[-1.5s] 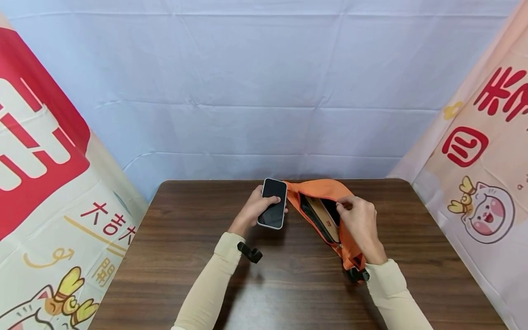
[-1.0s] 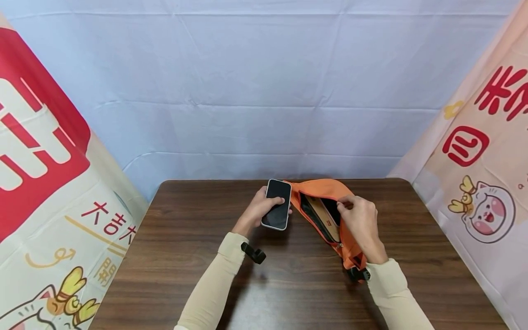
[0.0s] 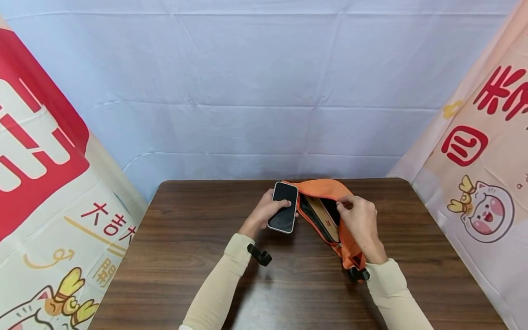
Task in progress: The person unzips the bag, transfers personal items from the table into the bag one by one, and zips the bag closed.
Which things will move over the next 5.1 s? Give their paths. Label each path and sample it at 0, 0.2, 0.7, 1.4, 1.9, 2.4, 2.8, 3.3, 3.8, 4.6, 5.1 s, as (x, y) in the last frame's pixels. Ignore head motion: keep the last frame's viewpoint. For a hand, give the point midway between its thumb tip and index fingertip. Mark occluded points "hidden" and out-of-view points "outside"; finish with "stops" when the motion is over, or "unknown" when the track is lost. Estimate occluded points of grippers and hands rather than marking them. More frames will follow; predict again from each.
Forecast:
black smartphone with white edge: (283, 207) (285, 209) (288, 212) (293, 213) (295, 213) (300, 214) (302, 216) (306, 218) (309, 219) (315, 221) (318, 220)
left hand: (293, 198) (295, 199) (298, 202) (303, 203) (306, 202) (310, 204) (313, 206) (316, 209) (319, 210) (326, 212) (328, 212)

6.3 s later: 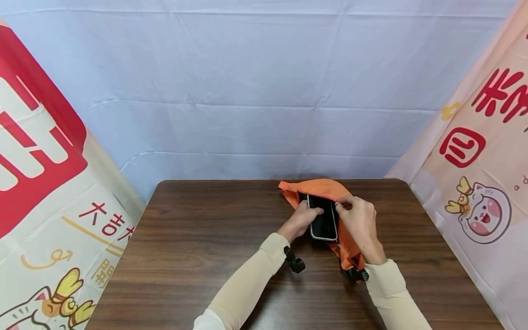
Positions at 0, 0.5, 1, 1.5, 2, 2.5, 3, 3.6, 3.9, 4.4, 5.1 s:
left hand: (328, 207) (323, 205) (322, 204) (322, 204) (325, 202) (330, 203) (333, 205) (328, 206) (327, 205) (321, 204) (312, 198)

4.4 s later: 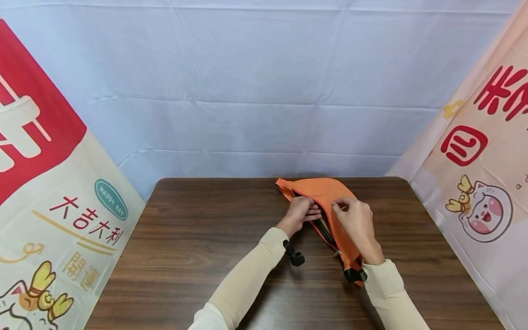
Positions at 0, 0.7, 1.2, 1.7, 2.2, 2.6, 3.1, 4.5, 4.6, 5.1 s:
orange zippered waist bag: (329, 210) (332, 213) (332, 213) (334, 214) (334, 215) (333, 215) (327, 215) (308, 212) (305, 212) (295, 210)
left hand: (321, 202) (313, 196) (311, 194) (308, 188) (307, 183) (308, 187) (301, 191) (281, 198) (278, 199) (267, 203)
right hand: (338, 203) (346, 208) (353, 215) (362, 222) (367, 225) (368, 226) (366, 222) (349, 206) (347, 206) (335, 202)

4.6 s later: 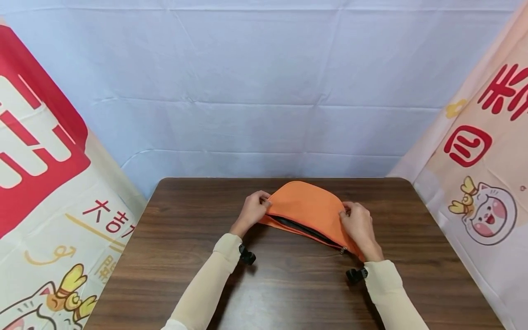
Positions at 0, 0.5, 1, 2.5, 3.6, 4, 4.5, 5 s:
orange zippered waist bag: (304, 213) (294, 211) (286, 210) (281, 210) stops
left hand: (277, 200) (267, 204) (258, 207) (251, 207) (317, 229) (325, 235) (323, 238) (326, 241)
right hand: (347, 206) (335, 203) (327, 200) (321, 202) (333, 222) (332, 227) (335, 233) (336, 235)

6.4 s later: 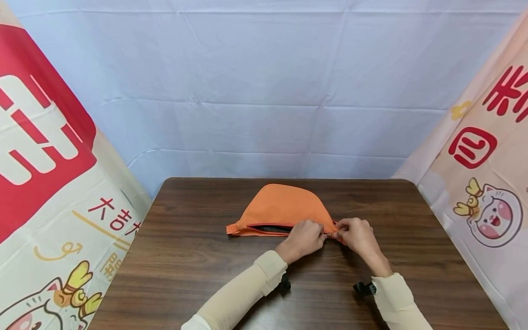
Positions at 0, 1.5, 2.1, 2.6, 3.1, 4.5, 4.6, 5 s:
left hand: (327, 236) (318, 235) (314, 234) (310, 234) (299, 232) (289, 231) stops

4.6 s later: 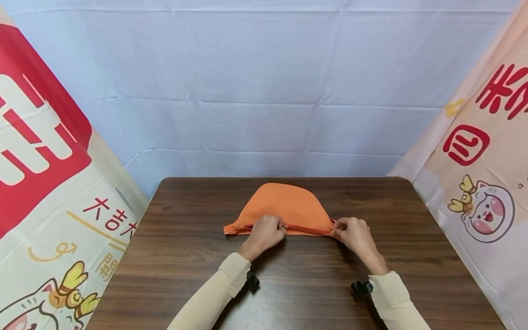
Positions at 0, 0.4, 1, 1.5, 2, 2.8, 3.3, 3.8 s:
left hand: (286, 230) (285, 229) (280, 229) (280, 230) (278, 230) (267, 230) (264, 229) (261, 229)

